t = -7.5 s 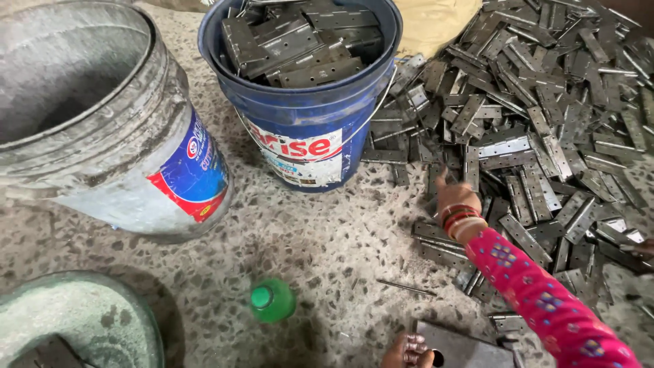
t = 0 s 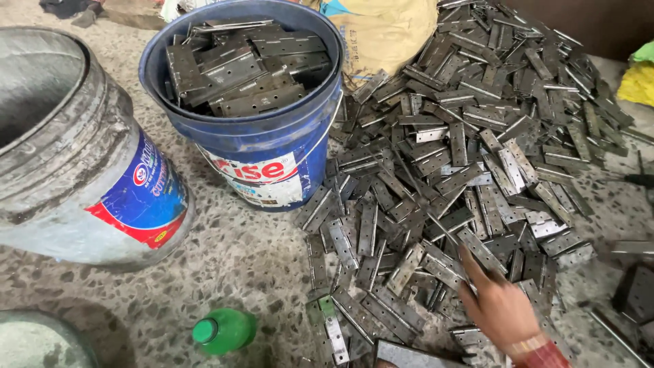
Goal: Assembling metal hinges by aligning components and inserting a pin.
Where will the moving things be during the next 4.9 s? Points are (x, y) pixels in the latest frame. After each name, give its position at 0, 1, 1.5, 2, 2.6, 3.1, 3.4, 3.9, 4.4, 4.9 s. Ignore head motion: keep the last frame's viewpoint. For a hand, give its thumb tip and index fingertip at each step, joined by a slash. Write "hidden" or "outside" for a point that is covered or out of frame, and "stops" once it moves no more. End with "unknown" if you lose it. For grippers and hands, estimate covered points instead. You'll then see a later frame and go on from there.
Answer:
long thin metal rod: (436, 222) (445, 274) (396, 186) (475, 319) (395, 227) (496, 350) (433, 236) (438, 268) (480, 343) (407, 265)
shiny metal hinge leaf: hidden (336, 263) (308, 296) stops
right hand: (459, 287)/(464, 246) (474, 346)/(467, 298) (410, 243)/(417, 206) (473, 334)/(479, 282) (404, 280)/(413, 244) outside/(495, 322) (446, 290)/(452, 248) (454, 341)/(459, 289) outside/(487, 335) (427, 332)/(426, 283)

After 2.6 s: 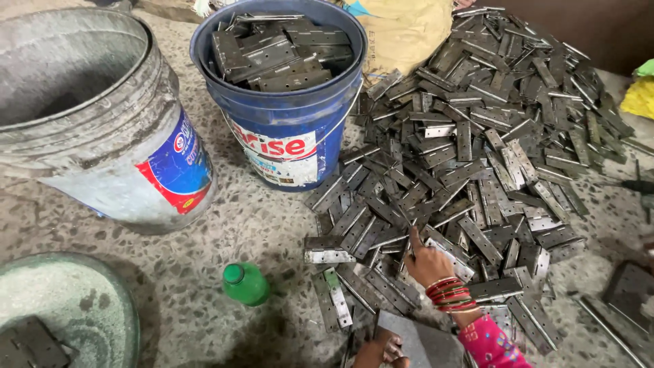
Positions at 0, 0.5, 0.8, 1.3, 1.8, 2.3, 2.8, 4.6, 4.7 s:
long thin metal rod: (401, 211) (489, 325) (438, 222) (435, 250) (471, 320) (408, 247) (493, 362) (493, 331) (460, 309)
left hand: (403, 337)/(405, 345) (410, 359)/(402, 338) (406, 356)/(399, 338) (402, 348)/(404, 339) (416, 364)/(404, 341) (411, 359)/(403, 333) (409, 355)/(401, 331) (404, 348)/(396, 326) (402, 348)/(395, 327)
right hand: (407, 257)/(417, 225) (482, 342)/(488, 293) (446, 264)/(454, 227) (450, 311)/(458, 265) (477, 353)/(480, 307) (426, 303)/(427, 259) outside/(495, 325) (568, 256)/(557, 223) (466, 346)/(473, 298)

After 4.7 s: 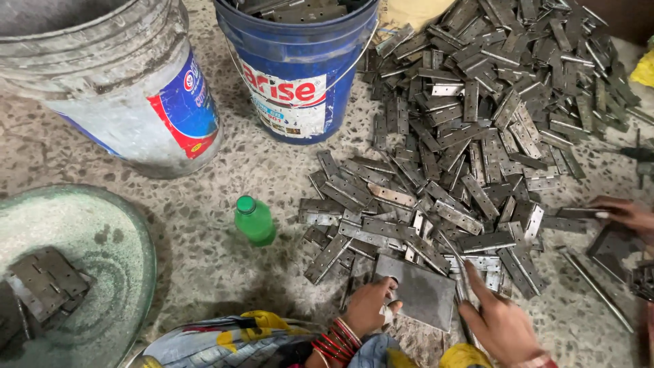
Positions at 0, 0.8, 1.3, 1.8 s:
long thin metal rod: (456, 256) (501, 283) (487, 255) (487, 255)
dark metal hinge leaf: hidden hidden (446, 244) (453, 260)
left hand: (399, 305)/(393, 287) (395, 290)/(390, 276) (394, 284)/(389, 272) (397, 282)/(393, 269)
right hand: (461, 305)/(470, 262) (503, 355)/(520, 314) (433, 262)/(444, 242) (459, 281)/(464, 275)

